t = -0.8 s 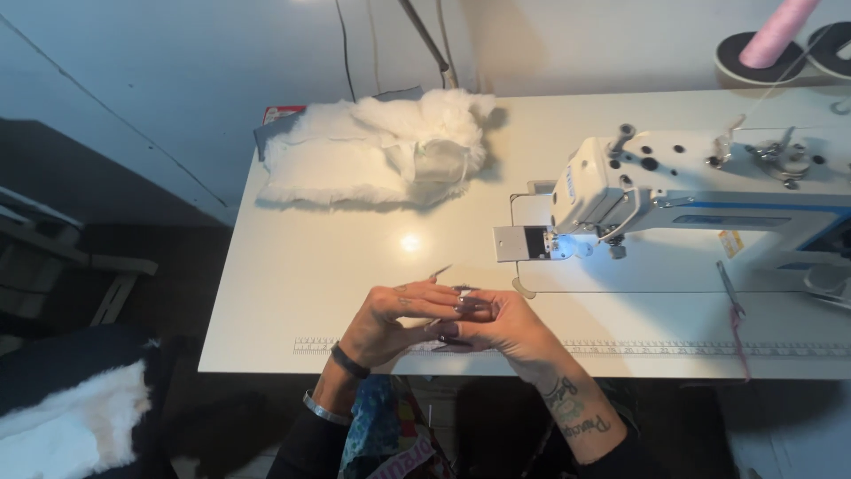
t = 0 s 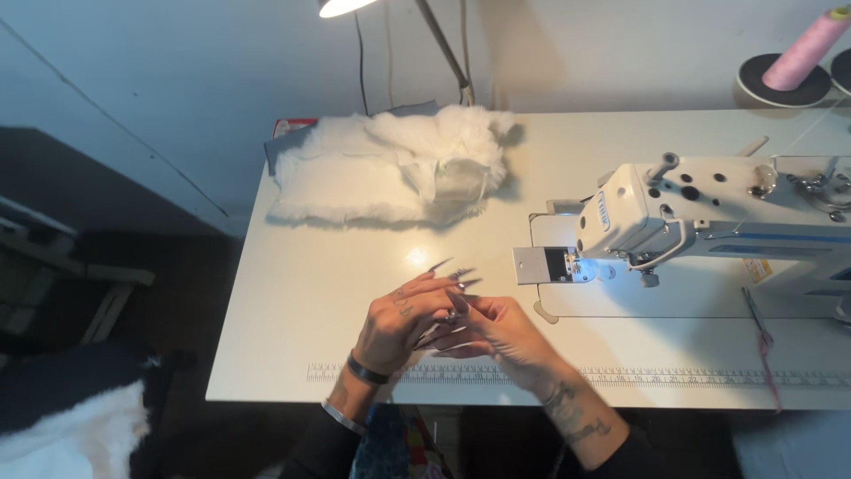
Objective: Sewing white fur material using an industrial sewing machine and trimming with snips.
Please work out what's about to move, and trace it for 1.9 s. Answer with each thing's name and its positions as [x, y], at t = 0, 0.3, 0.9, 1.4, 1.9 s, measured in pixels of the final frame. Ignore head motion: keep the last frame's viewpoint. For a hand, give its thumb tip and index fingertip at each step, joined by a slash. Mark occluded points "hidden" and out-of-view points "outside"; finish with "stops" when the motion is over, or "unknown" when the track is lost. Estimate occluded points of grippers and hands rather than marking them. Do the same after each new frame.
small metal bobbin case with bobbin: [455, 313] [452, 296] [449, 297] [462, 300] [470, 304]
left hand: [453, 312]/[456, 305] [453, 293]/[447, 290] [450, 294]/[448, 298] [453, 285]/[459, 305] [435, 296]/[474, 310]
right hand: [446, 303]/[439, 316] [459, 290]/[437, 303] [467, 301]/[443, 315] [463, 329]/[486, 274] [469, 323]/[475, 301]

